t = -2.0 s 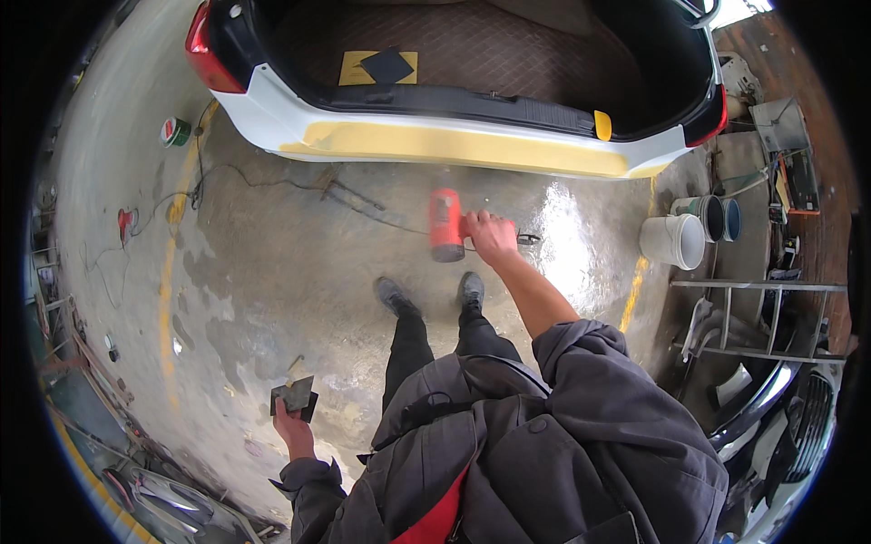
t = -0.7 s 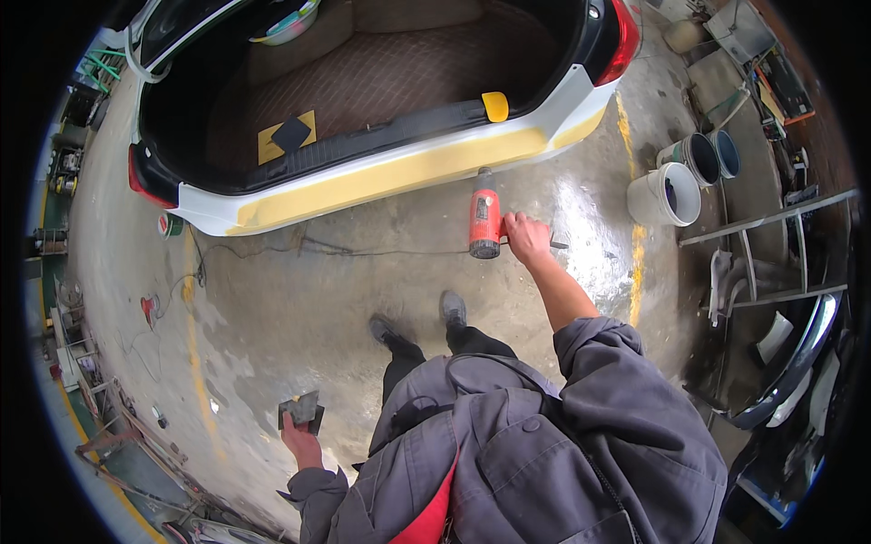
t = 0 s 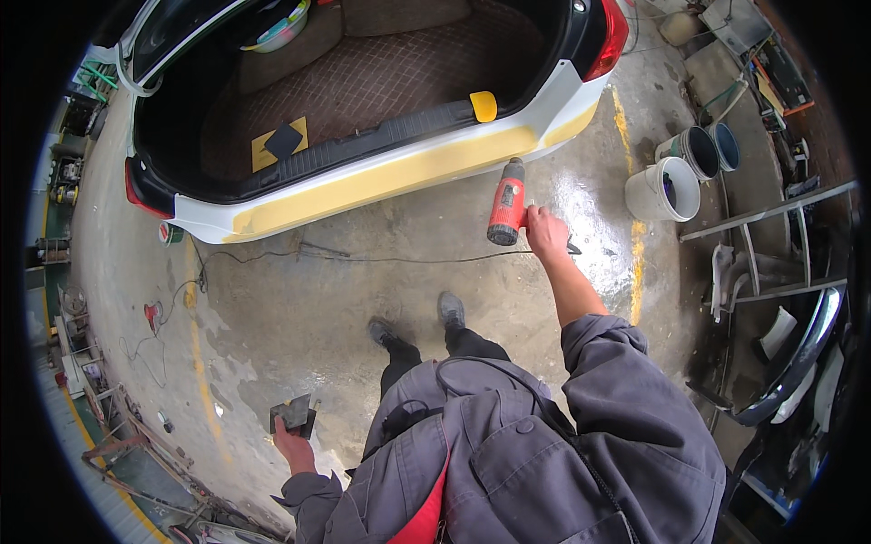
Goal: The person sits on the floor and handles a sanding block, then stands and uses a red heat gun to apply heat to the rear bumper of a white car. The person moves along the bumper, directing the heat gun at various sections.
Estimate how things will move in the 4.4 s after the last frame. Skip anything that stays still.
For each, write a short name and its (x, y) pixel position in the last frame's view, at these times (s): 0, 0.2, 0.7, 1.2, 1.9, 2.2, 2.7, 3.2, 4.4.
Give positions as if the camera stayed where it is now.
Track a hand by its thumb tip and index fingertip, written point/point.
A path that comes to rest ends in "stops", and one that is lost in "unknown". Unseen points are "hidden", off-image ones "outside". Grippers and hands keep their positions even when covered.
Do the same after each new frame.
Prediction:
red heat gun: (509, 207) (514, 203) (506, 214) (488, 225) (451, 239) (433, 243) (402, 254) (365, 263) (297, 287)
bunch of metal putty scrapers: (293, 416) (293, 416) (296, 422) (299, 426) (300, 437) (298, 445) (286, 448) (271, 451) (275, 462)
left hand: (275, 416)/(282, 410) (276, 417)/(283, 410) (280, 423)/(284, 415) (283, 428)/(287, 420) (284, 440)/(287, 433) (282, 446)/(286, 439) (271, 450)/(276, 444) (258, 452)/(263, 447) (262, 465)/(269, 461)
right hand: (532, 224)/(534, 216) (537, 222)/(540, 214) (532, 233)/(535, 223) (517, 240)/(513, 231) (484, 250)/(477, 240) (466, 252)/(459, 244) (432, 261)/(425, 252) (393, 270)/(385, 259) (318, 288)/(311, 279)

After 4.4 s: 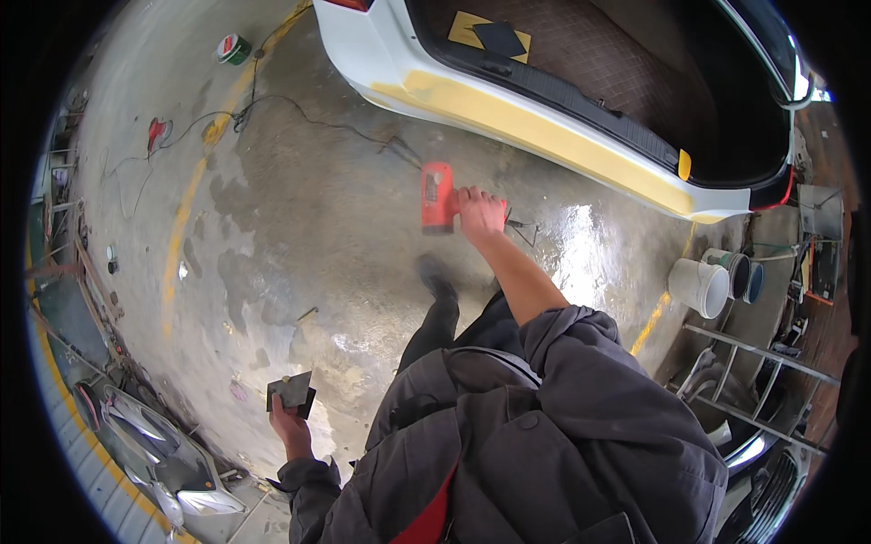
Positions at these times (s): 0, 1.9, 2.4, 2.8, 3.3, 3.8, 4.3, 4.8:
red heat gun: (438, 194) (433, 187) (485, 204) (517, 217) (556, 232) (595, 244) (619, 249) (639, 252)
bunch of metal putty scrapers: (291, 393) (298, 390) (303, 376) (314, 369) (338, 371) (376, 373) (393, 370) (398, 362)
left hand: (273, 394)/(282, 388) (281, 391)/(288, 384) (285, 375)/(294, 369) (295, 367)/(301, 360) (320, 368)/(323, 360) (361, 368)/(361, 360) (382, 365)/(381, 355) (385, 358)/(383, 348)
right hand: (467, 211)/(464, 197) (461, 204)/(460, 193) (510, 225)/(511, 212) (538, 239)/(542, 226) (576, 252)/(577, 243) (610, 265)/(611, 257) (630, 270)/(631, 264) (649, 274)/(649, 269)

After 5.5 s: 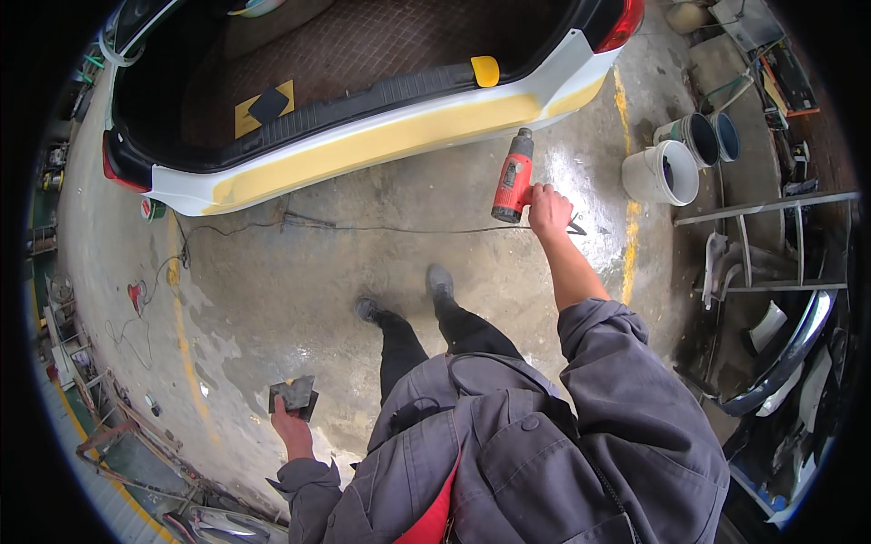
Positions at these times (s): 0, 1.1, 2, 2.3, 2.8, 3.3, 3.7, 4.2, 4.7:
red heat gun: (514, 182) (474, 195) (425, 211) (409, 217) (373, 225) (336, 236) (315, 242) (290, 246) (267, 251)
bunch of metal putty scrapers: (293, 397) (293, 400) (290, 416) (290, 423) (283, 429) (277, 437) (272, 441) (265, 445) (265, 447)
left hand: (276, 396)/(280, 388) (276, 399)/(280, 391) (273, 418)/(278, 411) (274, 424)/(278, 418) (268, 429)/(272, 424) (263, 440)/(267, 433) (259, 444)/(263, 438) (252, 448)/(257, 441) (252, 450)/(258, 444)
right hand: (539, 202)/(538, 194) (505, 210)/(500, 204) (457, 217)/(452, 212) (440, 223)/(434, 216) (404, 229)/(397, 220) (366, 237)/(358, 229) (341, 242)/(335, 233) (313, 246)/(307, 237) (290, 253)/(283, 242)

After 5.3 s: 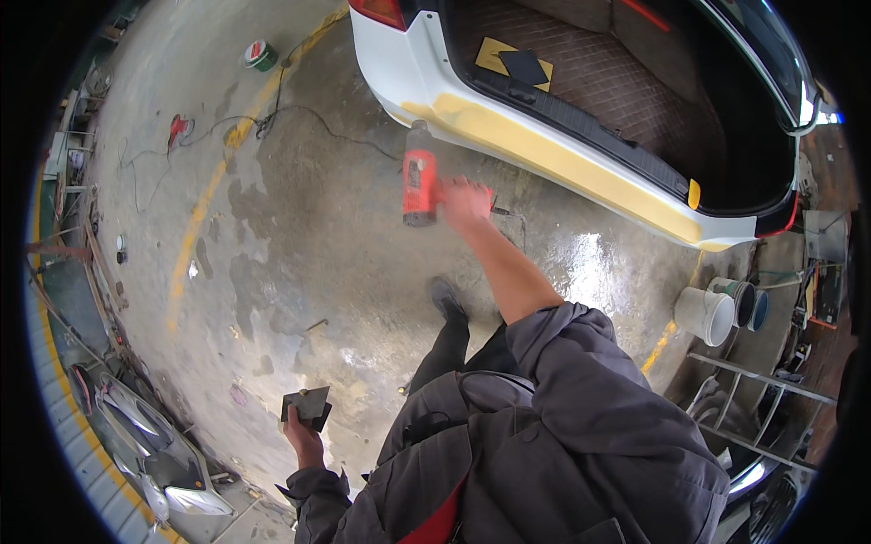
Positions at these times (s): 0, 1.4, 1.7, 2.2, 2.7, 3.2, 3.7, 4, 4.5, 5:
red heat gun: (419, 182) (456, 199) (479, 210) (515, 226) (553, 241) (590, 257) (619, 269) (632, 271) (646, 275) (659, 278)
bunch of metal putty scrapers: (306, 407) (314, 393) (318, 386) (330, 378) (349, 373) (370, 364) (399, 366) (410, 370) stops
left hand: (289, 406)/(296, 399) (296, 390)/(303, 385) (300, 383)/(308, 378) (313, 375)/(319, 370) (333, 369)/(337, 361) (355, 359)/(357, 351) (384, 360)/(384, 351) (396, 365)/(396, 356) stops
right hand: (453, 200)/(448, 188) (486, 218)/(484, 204) (502, 233)/(504, 216) (536, 250)/(540, 236) (574, 265)/(574, 254) (606, 280)/(606, 272) (633, 290)/(632, 285) (642, 294)/(642, 289) (656, 298)/(655, 292) (664, 304)/(666, 297)

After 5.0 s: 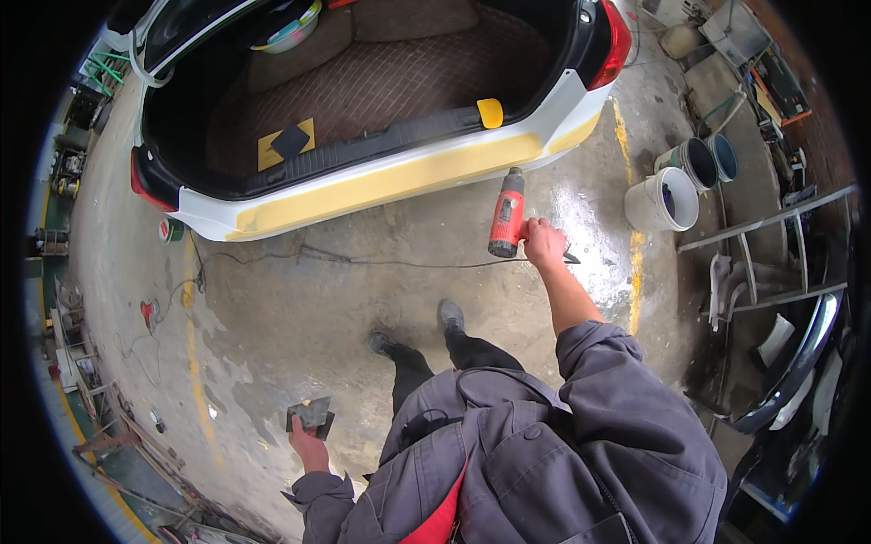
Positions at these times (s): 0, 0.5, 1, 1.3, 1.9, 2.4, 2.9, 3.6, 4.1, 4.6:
red heat gun: (508, 219) (519, 213) (506, 226) (490, 232) (461, 242) (433, 248) (406, 256) (360, 268) (331, 273) (306, 280)
bunch of metal putty scrapers: (310, 416) (310, 419) (306, 424) (306, 424) (303, 428) (303, 436) (296, 445) (277, 451) (269, 456) (272, 464)
left hand: (293, 416)/(297, 410) (293, 418)/(297, 412) (289, 423)/(295, 416) (289, 423)/(295, 416) (287, 426)/(292, 418) (286, 437)/(290, 430) (280, 444)/(283, 438) (262, 451)/(267, 446) (256, 457)/(261, 452) (259, 466)/(265, 462)
right hand: (533, 239)/(531, 230) (539, 236)/(543, 225) (532, 240)/(530, 234) (516, 242)/(515, 237) (487, 252)/(485, 247) (461, 254)/(458, 250) (435, 264)/(429, 256) (385, 271)/(382, 264) (355, 275)/(350, 267) (329, 284)/(323, 272)

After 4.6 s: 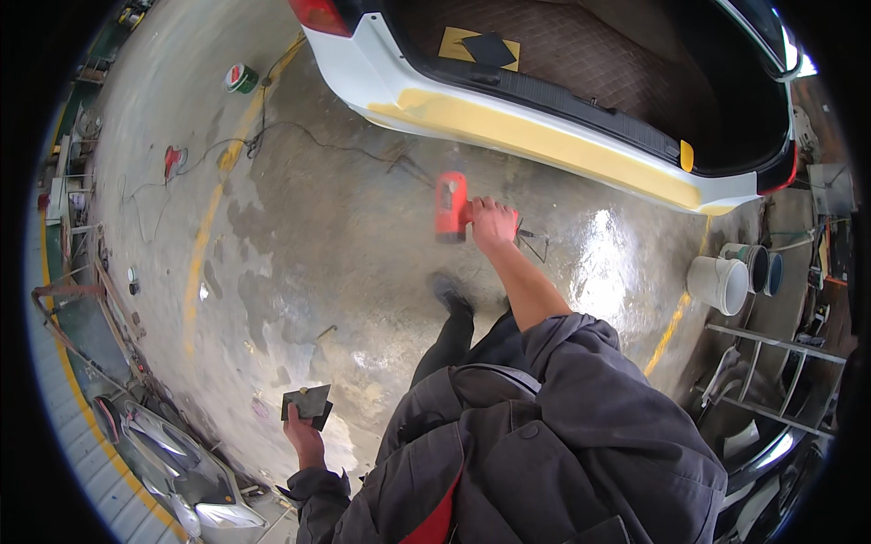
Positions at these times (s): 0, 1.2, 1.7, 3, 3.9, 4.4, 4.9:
red heat gun: (450, 204) (388, 183) (383, 175) (479, 207) (557, 226) (596, 237) (624, 245)
bunch of metal putty scrapers: (308, 404) (310, 419) (311, 415) (325, 394) (361, 382) (395, 374) (417, 361)
left hand: (289, 404)/(297, 398) (292, 419)/(300, 413) (294, 416)/(301, 409) (306, 394)/(313, 387) (343, 378)/(347, 370) (377, 370)/(380, 361) (403, 355)/(402, 346)
right hand: (477, 221)/(477, 205) (416, 197)/(414, 184) (417, 188)/(413, 177) (508, 225)/(507, 211) (580, 247)/(579, 238) (614, 258)/(613, 249) (639, 263)/(638, 259)

